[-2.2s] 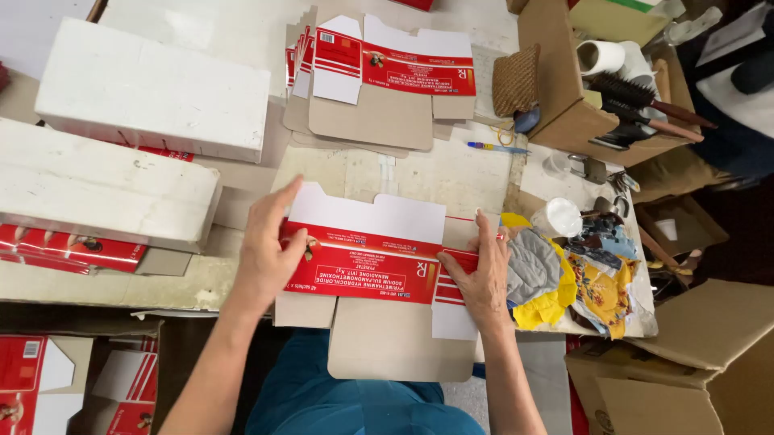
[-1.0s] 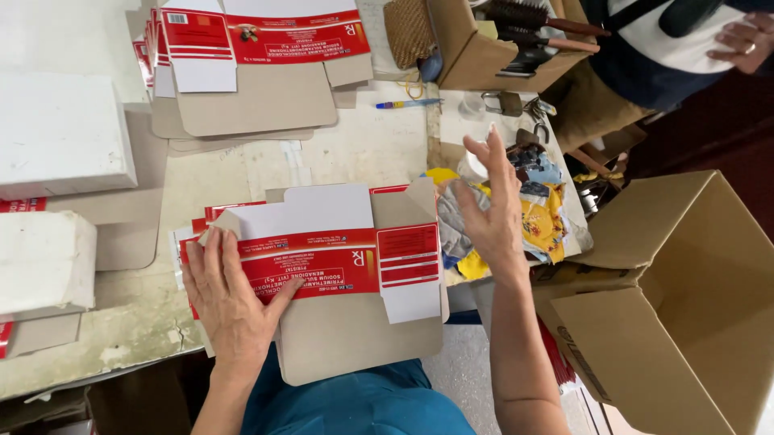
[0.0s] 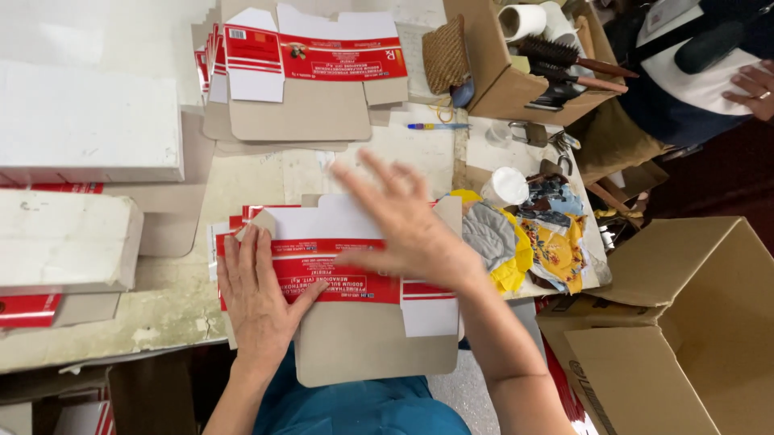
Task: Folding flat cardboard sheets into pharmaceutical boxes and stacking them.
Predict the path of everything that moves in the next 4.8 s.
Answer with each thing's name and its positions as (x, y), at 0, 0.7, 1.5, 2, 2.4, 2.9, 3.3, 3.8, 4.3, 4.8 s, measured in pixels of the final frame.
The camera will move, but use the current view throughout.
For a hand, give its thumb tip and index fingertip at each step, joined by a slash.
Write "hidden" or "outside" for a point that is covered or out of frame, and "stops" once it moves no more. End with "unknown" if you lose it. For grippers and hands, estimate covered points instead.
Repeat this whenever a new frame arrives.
red and white carton blank: (342, 278) (345, 279) (345, 279) (350, 279) (351, 275) (344, 288) (351, 291) (356, 303) (381, 318) (343, 284)
left hand: (328, 285)/(262, 233) (326, 287)/(259, 238) (327, 290)/(262, 237) (328, 286)/(267, 239) (327, 285)/(264, 240) (323, 284)/(272, 260) (339, 276)/(361, 223) (369, 288)/(345, 276) (390, 292)/(375, 283) (329, 264)/(312, 232)
right hand: (334, 273)/(334, 170) (523, 216)/(505, 200) (534, 206)/(542, 179) (474, 226)/(456, 215) (478, 211)/(477, 210) (312, 258)/(271, 240) (433, 262)/(495, 226) (399, 302)/(398, 218) (360, 250)/(312, 181) (418, 227)/(423, 199)

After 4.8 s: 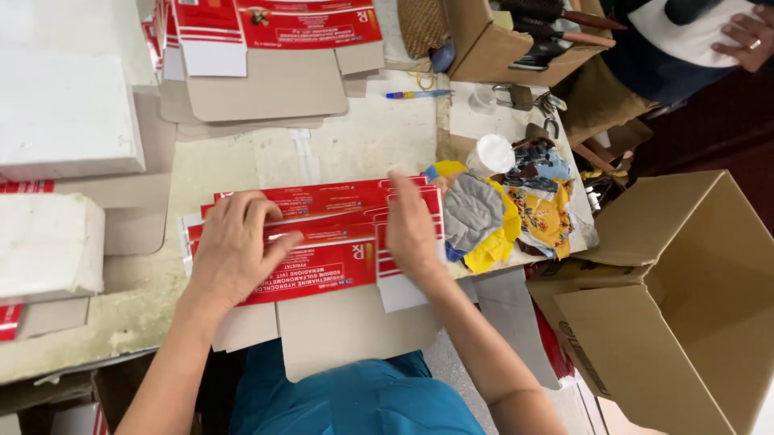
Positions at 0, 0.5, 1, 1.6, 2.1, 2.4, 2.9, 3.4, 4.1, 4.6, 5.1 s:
stack of folded red cartons: (321, 211) (327, 252) (323, 255) (305, 203) (299, 208) (287, 207) (283, 194) (270, 193) (293, 218) (277, 218) (237, 239)
yellow, grey and blue cloth pad: (474, 214) (474, 214) (474, 214) (474, 214) (474, 214) (474, 214) (474, 214) (474, 214) (472, 202) (386, 168) (321, 208)
left hand: (303, 247)/(284, 215) (314, 279)/(288, 216) (304, 275)/(280, 224) (309, 237)/(268, 227) (299, 241)/(257, 205) (196, 279)/(164, 177) (203, 251)/(52, 161) (214, 251)/(118, 213) (245, 277)/(151, 266) (250, 277)/(154, 267) (254, 273)/(78, 254)
right hand: (394, 204)/(397, 174) (363, 275)/(331, 178) (364, 267)/(339, 145) (280, 174)/(269, 117) (338, 240)/(328, 121) (402, 225)/(412, 88) (416, 217)/(418, 100) (400, 185)/(434, 68) (429, 197)/(438, 145) (385, 218)/(374, 184) (308, 272)/(273, 236)

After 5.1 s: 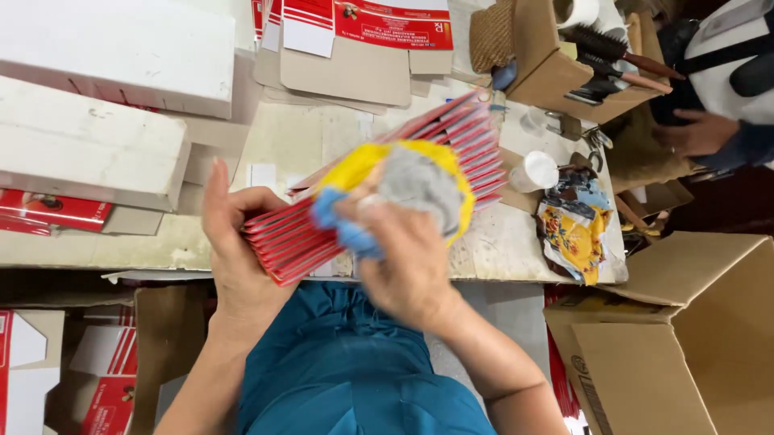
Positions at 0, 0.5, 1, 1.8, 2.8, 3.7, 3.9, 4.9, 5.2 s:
stack of folded red cartons: (333, 199) (346, 166) (385, 150) (448, 154) (318, 186) (353, 165) (351, 168) (353, 176) (354, 199)
yellow, grey and blue cloth pad: (399, 193) (426, 191) (410, 206) (423, 202) (509, 215) stops
left hand: (328, 237)/(219, 175) (342, 233)/(190, 158) (323, 227)/(243, 165) (340, 238)/(267, 163) (234, 238)/(176, 153) (264, 225)/(162, 162) (264, 233)/(176, 181) (271, 252)/(148, 138) (275, 269)/(184, 132)
right hand: (376, 247)/(367, 203) (420, 229)/(465, 184) (321, 261)/(313, 235) (351, 277)/(365, 259) (470, 240)/(550, 114) (468, 208)/(572, 160) (466, 207)/(569, 158) (469, 207)/(575, 156) (488, 229)/(578, 151)

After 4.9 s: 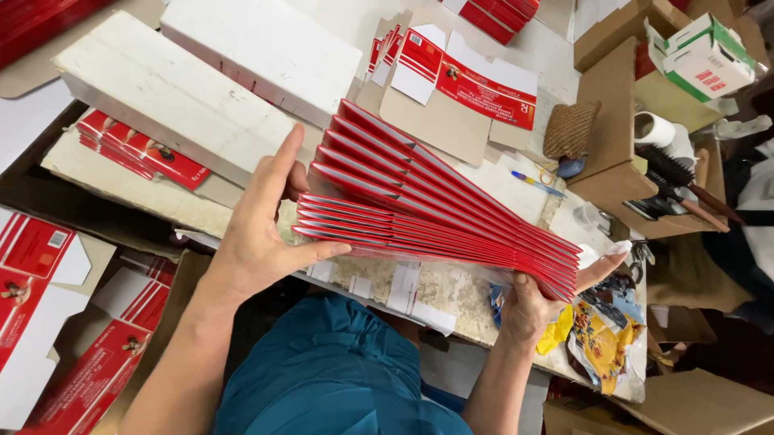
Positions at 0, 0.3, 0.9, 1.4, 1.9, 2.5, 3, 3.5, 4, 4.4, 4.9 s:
stack of folded red cartons: (429, 211) (416, 233) (443, 244) (553, 188) (361, 132) (143, 90) (146, 101) (179, 105) (223, 89) (246, 132) (204, 139)
wide white block: (260, 51) (260, 51) (260, 51) (260, 51) (273, 52) (293, 54) outside outside stops
narrow worn white block: (175, 97) (175, 97) (175, 97) (175, 97) (175, 97) (175, 97) (175, 97) (274, 135) (346, 73) (428, 26) (254, 28)
left hand: (344, 253)/(294, 132) (349, 268)/(325, 136) (437, 266)/(431, 206) (416, 232)/(352, 162) (278, 181)/(280, 161) (93, 151)/(131, 121) (100, 150)/(137, 134) (96, 149)/(133, 129) (140, 142)/(183, 129) (173, 147)/(188, 139) (172, 142)/(128, 126)
right hand: (518, 270)/(623, 254) (531, 294)/(627, 251) (470, 281)/(538, 168) (652, 211)/(709, 223) (504, 120)/(498, 99) (290, 120)/(263, 15) (319, 26)/outside (231, 203)/(218, 107) (364, 94)/(379, 38) (423, 73)/outside (251, 72)/outside

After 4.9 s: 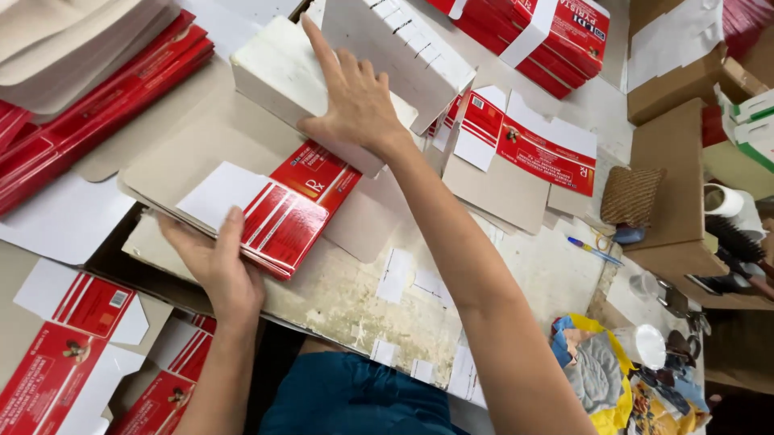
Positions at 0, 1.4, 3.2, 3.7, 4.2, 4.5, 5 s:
stack of folded red cartons: (248, 181) (244, 226) (290, 249) stops
yellow, grey and blue cloth pad: (593, 372) (593, 372) (593, 372) (627, 399) (618, 396) (619, 407) (619, 407)
wide white block: (405, 54) (178, 128) (425, 231) stops
narrow worn white block: (317, 94) hidden (387, 144) stops
red and white carton blank: (520, 157) (520, 157) (520, 157) (521, 169) (522, 169) (470, 337) (449, 342)
left hand: (230, 213)/(186, 192) (235, 221)/(158, 203) unknown
right hand: (307, 130)/(312, 24) (269, 160)/(213, 88) (508, 242)/(543, 204) (591, 412)/(615, 365) (583, 412)/(625, 378) (570, 367)/(619, 342) (568, 362)/(615, 338)

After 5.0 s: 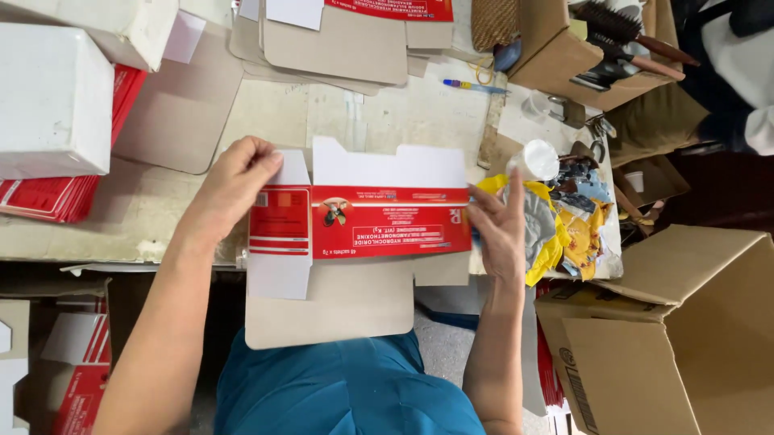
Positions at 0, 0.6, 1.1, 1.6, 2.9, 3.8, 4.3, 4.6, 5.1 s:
red and white carton blank: (353, 232) (341, 241) (347, 238) (362, 236) (357, 243) (363, 254) (381, 259) (381, 257) (346, 220)
left hand: (280, 157)/(278, 159) (210, 161)/(249, 164) (278, 218)/(254, 157) (319, 230)/(285, 180) (327, 237)/(279, 207) (374, 216)/(361, 212) (391, 224)/(385, 212) (386, 227)/(373, 228) (332, 189)/(325, 156)
right hand: (470, 207)/(514, 168) (413, 203)/(475, 160) (433, 223)/(488, 161) (557, 183)/(542, 165) (328, 200)/(294, 176) (390, 226)/(392, 147) (376, 175)/(356, 113) (457, 182)/(470, 146) (408, 164)/(423, 127)

